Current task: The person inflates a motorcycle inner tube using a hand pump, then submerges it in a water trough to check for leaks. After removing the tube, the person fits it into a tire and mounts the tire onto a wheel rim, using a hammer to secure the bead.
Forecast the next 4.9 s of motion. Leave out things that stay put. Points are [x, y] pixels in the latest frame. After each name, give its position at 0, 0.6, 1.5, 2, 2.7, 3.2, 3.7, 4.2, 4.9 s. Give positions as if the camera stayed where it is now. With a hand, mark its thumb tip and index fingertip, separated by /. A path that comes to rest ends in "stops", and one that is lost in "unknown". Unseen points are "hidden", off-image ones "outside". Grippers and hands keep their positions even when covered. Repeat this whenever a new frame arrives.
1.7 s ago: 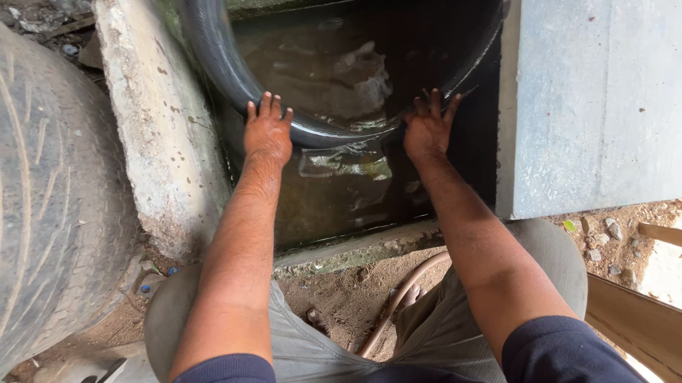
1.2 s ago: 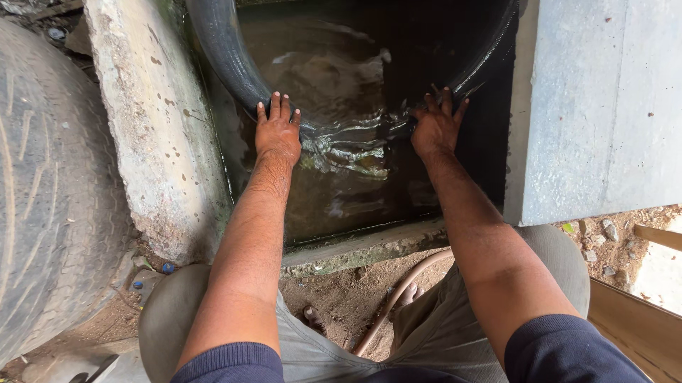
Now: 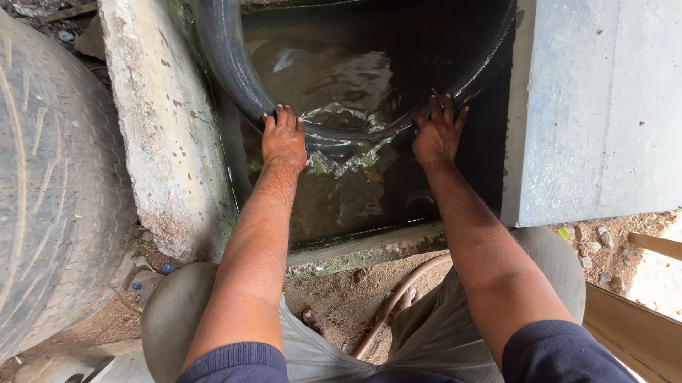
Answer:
inflated black inner tube: [354, 136] [350, 141] [341, 137] [337, 143] [340, 144] [347, 138] [345, 135] [350, 137] [346, 129]
left hand: [304, 159]/[298, 117] [309, 149]/[319, 129] [335, 151]/[329, 133] [265, 112]/[256, 95] [300, 144]/[280, 117] [301, 143]/[281, 116] [300, 142]/[279, 116] [320, 143]/[296, 120] [328, 133]/[310, 122]
right hand: [419, 135]/[417, 117] [444, 110]/[472, 99] [376, 140]/[403, 107] [393, 136]/[442, 97] [416, 116]/[466, 95] [417, 115]/[465, 93] [416, 115]/[463, 96] [426, 98]/[472, 78] [371, 139]/[366, 129]

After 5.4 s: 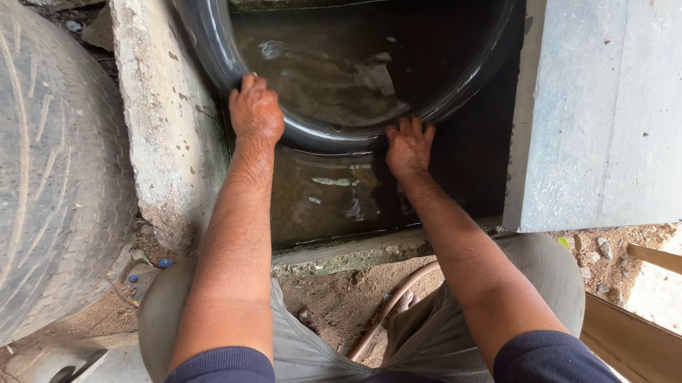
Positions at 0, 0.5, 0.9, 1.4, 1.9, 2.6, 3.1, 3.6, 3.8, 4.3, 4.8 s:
inflated black inner tube: [346, 139] [353, 133] [354, 140] [356, 139] [355, 138] [361, 149] [349, 151] [343, 154] [353, 154] [353, 149] [344, 146]
left hand: [269, 104]/[271, 101] [290, 135]/[301, 113] [288, 141]/[301, 116] [292, 144]/[301, 115] [297, 147]/[304, 119] [330, 168]/[332, 135] [358, 184]/[362, 142] [357, 182]/[363, 140] [321, 147]/[321, 112] [285, 135]/[288, 112] [297, 138]/[299, 125]
right hand: [397, 142]/[390, 132] [432, 135]/[426, 121] [427, 134]/[420, 124] [423, 135]/[420, 123] [407, 145]/[422, 119] [441, 121]/[456, 119] [424, 112]/[473, 89] [376, 157]/[434, 120] [383, 156]/[436, 118] [405, 142]/[466, 102] [414, 133]/[469, 111]

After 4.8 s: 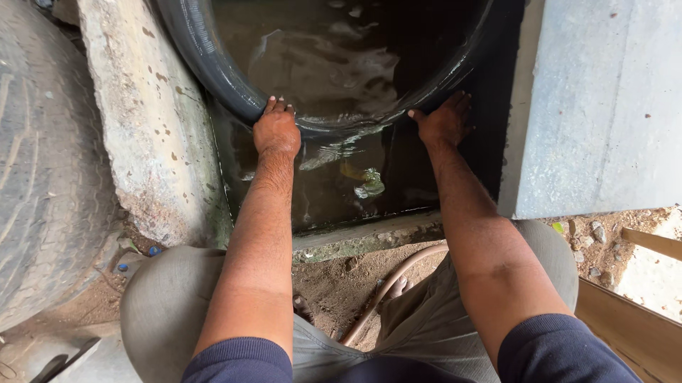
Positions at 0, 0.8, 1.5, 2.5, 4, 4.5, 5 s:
inflated black inner tube: [336, 128] [343, 125] [330, 126] [233, 133] [105, 279] hidden hidden
left hand: [286, 120]/[289, 106] [289, 120]/[288, 106] [274, 100]/[204, 108] [62, 55]/outside unknown
right hand: [409, 114]/[465, 91] [408, 113]/[459, 95] [396, 114]/[455, 84] [360, 70]/[381, 55] [368, 126]/[350, 128] [401, 288]/[336, 280] outside/[634, 359]

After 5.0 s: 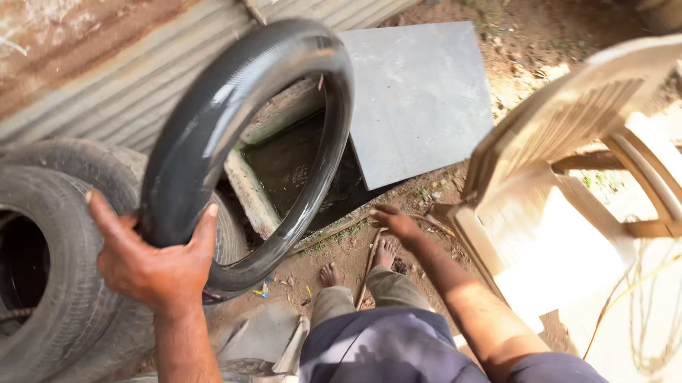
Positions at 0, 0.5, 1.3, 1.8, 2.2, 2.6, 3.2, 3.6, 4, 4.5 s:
inflated black inner tube: [250, 154] [295, 198] outside outside outside outside outside outside outside outside
left hand: [210, 211]/[97, 199] [241, 230]/[161, 168] outside outside outside outside outside outside outside outside
right hand: [375, 213]/[374, 206] [420, 260]/[447, 238] outside outside outside outside outside outside outside outside

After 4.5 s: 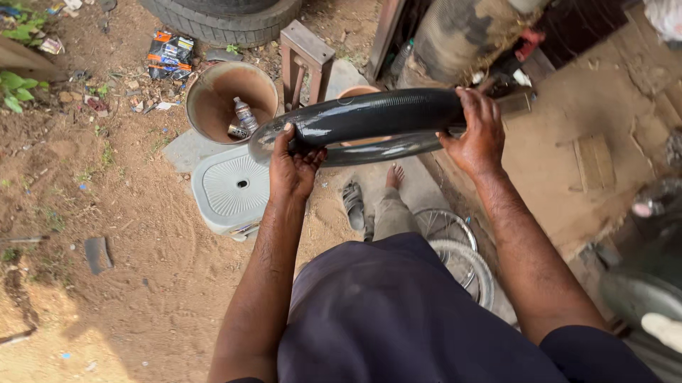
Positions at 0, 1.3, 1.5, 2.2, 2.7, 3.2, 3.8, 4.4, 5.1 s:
inflated black inner tube: [364, 124] [327, 83] [330, 81] [414, 127] stops
worn motorcycle tire: [460, 271] [460, 271] [460, 271] [460, 271] [460, 271] [460, 271] [460, 271] [443, 283] [457, 290]
flat deflated old inner tube: [384, 370] [384, 370] [384, 370] [384, 370] [384, 370] [384, 370] [384, 370] [384, 370] [454, 321]
left hand: [290, 130]/[303, 133] [379, 206]/[376, 218] [411, 215]/[401, 228] [521, 231]/[518, 229] [531, 233]/[528, 239] [532, 246]/[531, 251] [455, 224]/[449, 230] [415, 250]/[409, 262] [435, 239]/[432, 262]
right hand: [441, 136]/[460, 93] [342, 54]/[325, 21] [362, 73]/[348, 49] [505, 140]/[479, 135] [611, 109]/[598, 106] [618, 129]/[608, 128] [551, 145]/[545, 142] [463, 137]/[458, 134] [442, 148]/[435, 144]

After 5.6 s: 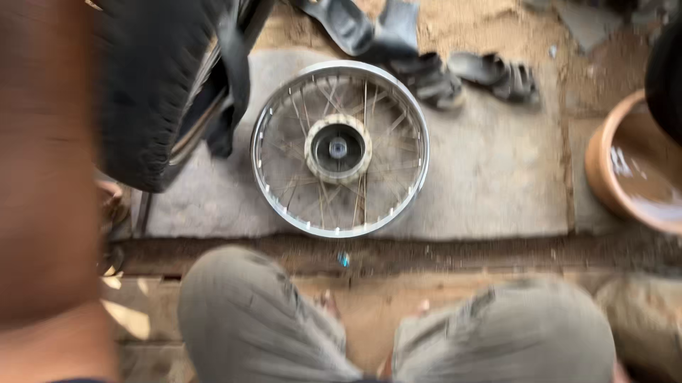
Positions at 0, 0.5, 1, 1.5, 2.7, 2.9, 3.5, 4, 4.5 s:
worn motorcycle tire: [176, 85] [288, 124] [493, 195] [474, 168] [452, 149] [414, 155] [363, 143] [432, 139] [499, 99]
flat deflated old inner tube: [234, 85] [277, 100] [322, 116] [335, 96] [258, 111] stops
right hand: [541, 277]/[546, 269] [516, 184]/[502, 150] [537, 247]/[643, 137] [510, 326]/[620, 231] [472, 273]/[571, 142] [458, 343]/[554, 236] [482, 292]/[532, 277] [507, 235]/[535, 213] [585, 179]/[602, 155]

